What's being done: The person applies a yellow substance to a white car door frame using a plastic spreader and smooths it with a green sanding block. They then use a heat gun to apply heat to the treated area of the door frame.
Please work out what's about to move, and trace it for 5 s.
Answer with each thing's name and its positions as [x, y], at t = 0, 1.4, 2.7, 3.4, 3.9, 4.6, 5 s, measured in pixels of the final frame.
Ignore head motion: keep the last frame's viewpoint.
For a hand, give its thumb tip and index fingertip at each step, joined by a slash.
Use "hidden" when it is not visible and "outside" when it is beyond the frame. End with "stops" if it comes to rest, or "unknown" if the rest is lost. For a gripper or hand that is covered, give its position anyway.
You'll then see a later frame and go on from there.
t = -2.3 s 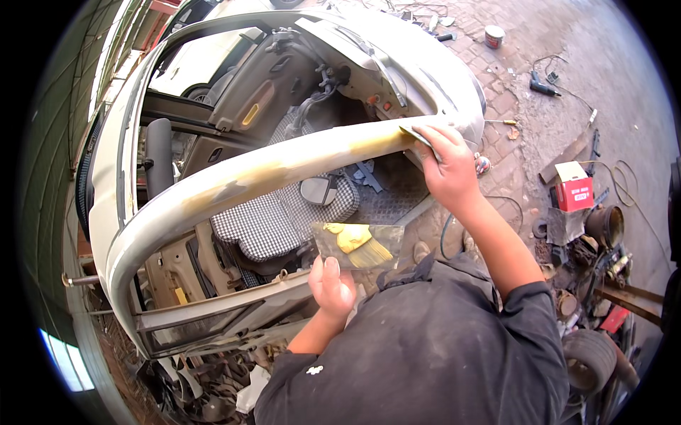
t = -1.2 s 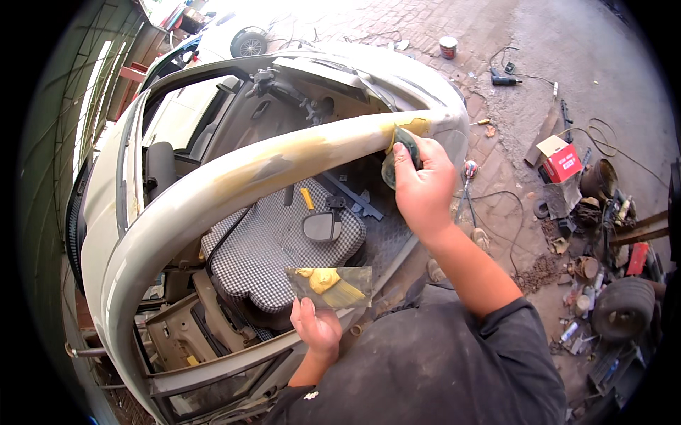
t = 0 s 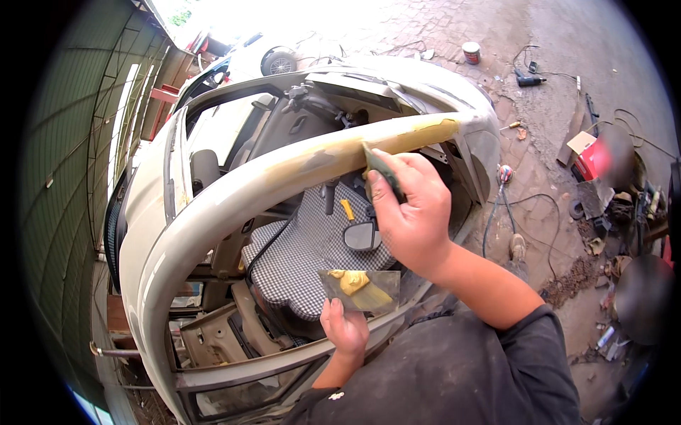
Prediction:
green flexible spreader: [382, 171] [406, 173] [376, 181] [452, 157] [401, 163] [425, 217] [459, 256]
flat plate with yellow filler: [361, 291] [356, 288] [355, 295] [356, 298] [353, 304] [394, 298] [460, 286]
left hand: [334, 303]/[338, 289] [332, 303]/[336, 289] [330, 309]/[334, 296] [342, 313]/[336, 301] [341, 317]/[331, 306] [362, 309]/[370, 285] [417, 290]/[442, 269]
right hand: [377, 179]/[377, 156] [404, 180]/[402, 158] [372, 187]/[371, 163] [459, 157]/[463, 148] [413, 165]/[406, 152] [438, 223]/[430, 209] [451, 287]/[443, 251]

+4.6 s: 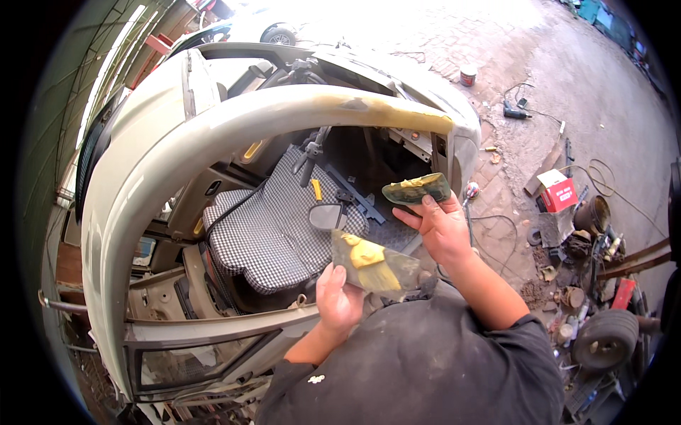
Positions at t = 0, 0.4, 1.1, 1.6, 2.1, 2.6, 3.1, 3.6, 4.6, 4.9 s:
green flexible spreader: [416, 190] [446, 227] [498, 176] [506, 156] [497, 153] [516, 218] [523, 255] [505, 292] [545, 202] [534, 174]
flat plate with yellow filler: [373, 265] [444, 255] [482, 220] [492, 217] [488, 212] [468, 220] [456, 226] [416, 212] [461, 218] [489, 201]
left hand: [340, 271]/[351, 249] [404, 253]/[426, 239] [451, 214]/[469, 202] [458, 201]/[476, 195] [454, 200]/[471, 195] [434, 208]/[452, 200] [425, 210]/[439, 198] [400, 191]/[414, 189] [440, 203]/[453, 192] [468, 201]/[468, 188]
right hand: [427, 198]/[422, 184] [435, 255]/[433, 220] [501, 183]/[498, 170] [514, 159]/[510, 149] [507, 155]/[500, 145] [515, 284]/[518, 282] [523, 251]/[518, 253] [508, 294]/[509, 297] [549, 208]/[547, 199] [539, 176]/[531, 165]

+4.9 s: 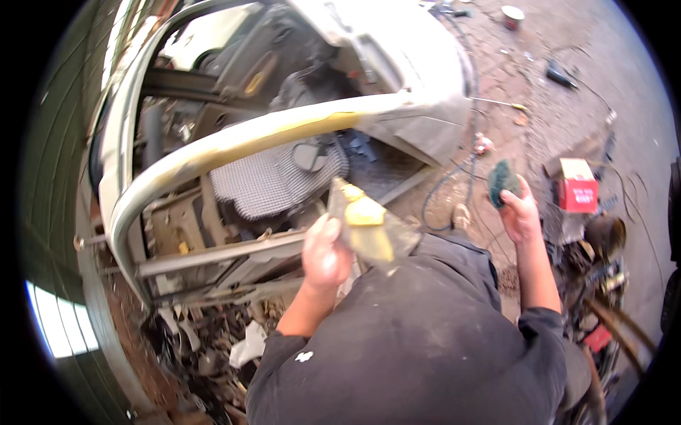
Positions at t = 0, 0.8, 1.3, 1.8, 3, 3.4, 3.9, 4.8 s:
green flexible spreader: [501, 185] [413, 201] [405, 159] [353, 126] [390, 111] [386, 115] [287, 139] [346, 128]
flat plate with yellow filler: [368, 224] [355, 199] [351, 214] [333, 212] [318, 225] [313, 224] [308, 224] [299, 230]
left hand: [330, 224]/[346, 204] [329, 220]/[338, 197] [322, 228]/[333, 211] [307, 220]/[317, 209] [293, 227]/[306, 214] [291, 226]/[303, 215] [287, 224]/[300, 214] [279, 232]/[290, 222]
right hand: [503, 193]/[505, 171] [418, 204]/[407, 191] [408, 165]/[400, 152] [355, 125]/[346, 113] [384, 108]/[392, 107] [379, 112]/[383, 109] [278, 138]/[289, 134] [342, 125]/[345, 113]

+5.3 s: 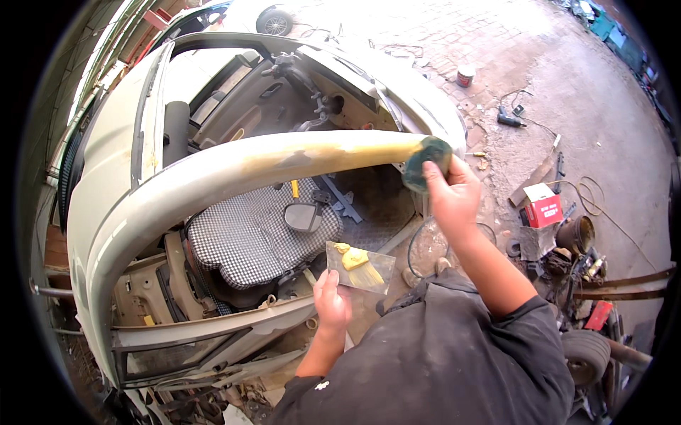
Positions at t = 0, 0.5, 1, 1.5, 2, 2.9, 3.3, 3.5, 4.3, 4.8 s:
green flexible spreader: [427, 165] [407, 175] [439, 184] [426, 175] [434, 171] [421, 121] [412, 124] [383, 117] [421, 127] [435, 134]
flat plate with yellow filler: [360, 267] [344, 264] [324, 247] [339, 239] [360, 232] [365, 234] [367, 236] [365, 238] [364, 234] [371, 229]
left hand: [332, 272]/[345, 261] [317, 265]/[329, 255] [302, 244]/[314, 237] [316, 232]/[329, 228] [337, 227]/[349, 223] [337, 227]/[347, 218] [338, 227]/[352, 222] [336, 229]/[348, 224] [337, 227]/[345, 216] [343, 222]/[355, 216]
right hand: [427, 165]/[423, 154] [407, 175]/[410, 162] [434, 184]/[437, 175] [433, 172]/[432, 163] [436, 172]/[436, 160] [426, 115]/[426, 121] [423, 133]/[424, 137] [399, 128]/[402, 133] [432, 132]/[433, 135] [442, 126]/[437, 130]

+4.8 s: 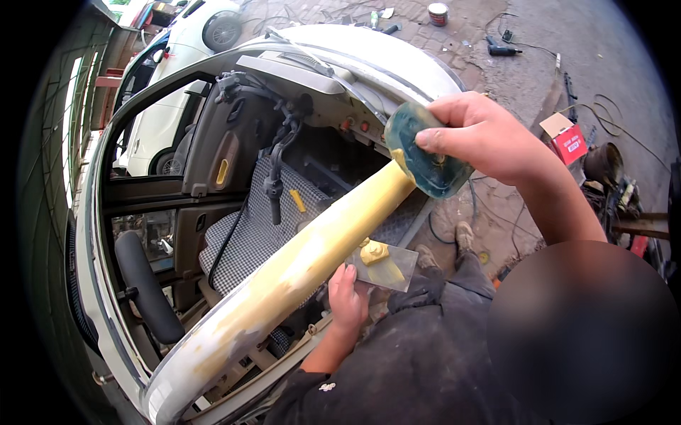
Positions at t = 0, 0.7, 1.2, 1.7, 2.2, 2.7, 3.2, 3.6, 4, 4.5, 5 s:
green flexible spreader: [426, 151] [434, 283] [425, 288] [440, 133] [372, 181] [434, 150] [380, 102] [442, 133] [417, 143] [369, 174] [398, 157]
flat plate with yellow filler: [383, 263] [419, 257] [420, 259] [404, 274] [400, 275] [396, 276] [399, 275] [402, 274] [402, 278] [395, 281] [388, 286]
left hand: [350, 267]/[361, 253] [398, 277]/[401, 268] [401, 281]/[406, 264] [383, 285]/[391, 274] [378, 284]/[389, 274] [374, 285]/[386, 274] [376, 283]/[389, 272] [379, 282]/[391, 274] [379, 286]/[391, 276] [371, 291]/[382, 279] [367, 295]/[375, 283]
right hand: [433, 137]/[427, 139] [446, 294]/[440, 276] [442, 299]/[432, 281] [439, 127]/[439, 124] [389, 161]/[391, 156] [427, 133]/[429, 130] [409, 128]/[413, 126] [443, 121]/[443, 124] [423, 137]/[425, 138] [403, 184]/[395, 180] [438, 168]/[426, 161]

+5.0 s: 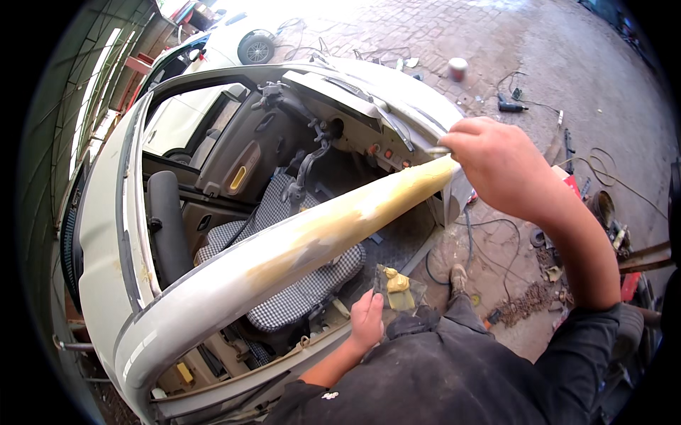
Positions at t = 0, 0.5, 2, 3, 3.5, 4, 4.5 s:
green flexible spreader: [441, 150] [464, 157] [457, 153] [474, 253] [459, 259] [435, 277] [468, 154]
flat plate with yellow filler: [399, 290] [401, 288] [419, 276] [452, 244] [453, 244] [430, 250] [429, 254]
left hand: [378, 296]/[386, 288] [379, 293]/[389, 288] [398, 281]/[406, 281] [437, 258]/[438, 254] [439, 265]/[438, 251] [410, 256]/[411, 246] [410, 260]/[409, 249]
right hand: [468, 159]/[460, 155] [468, 149]/[466, 152] [465, 157]/[464, 158] [484, 261]/[477, 241] [470, 270]/[465, 249] [454, 278]/[446, 262] [470, 151]/[472, 154]

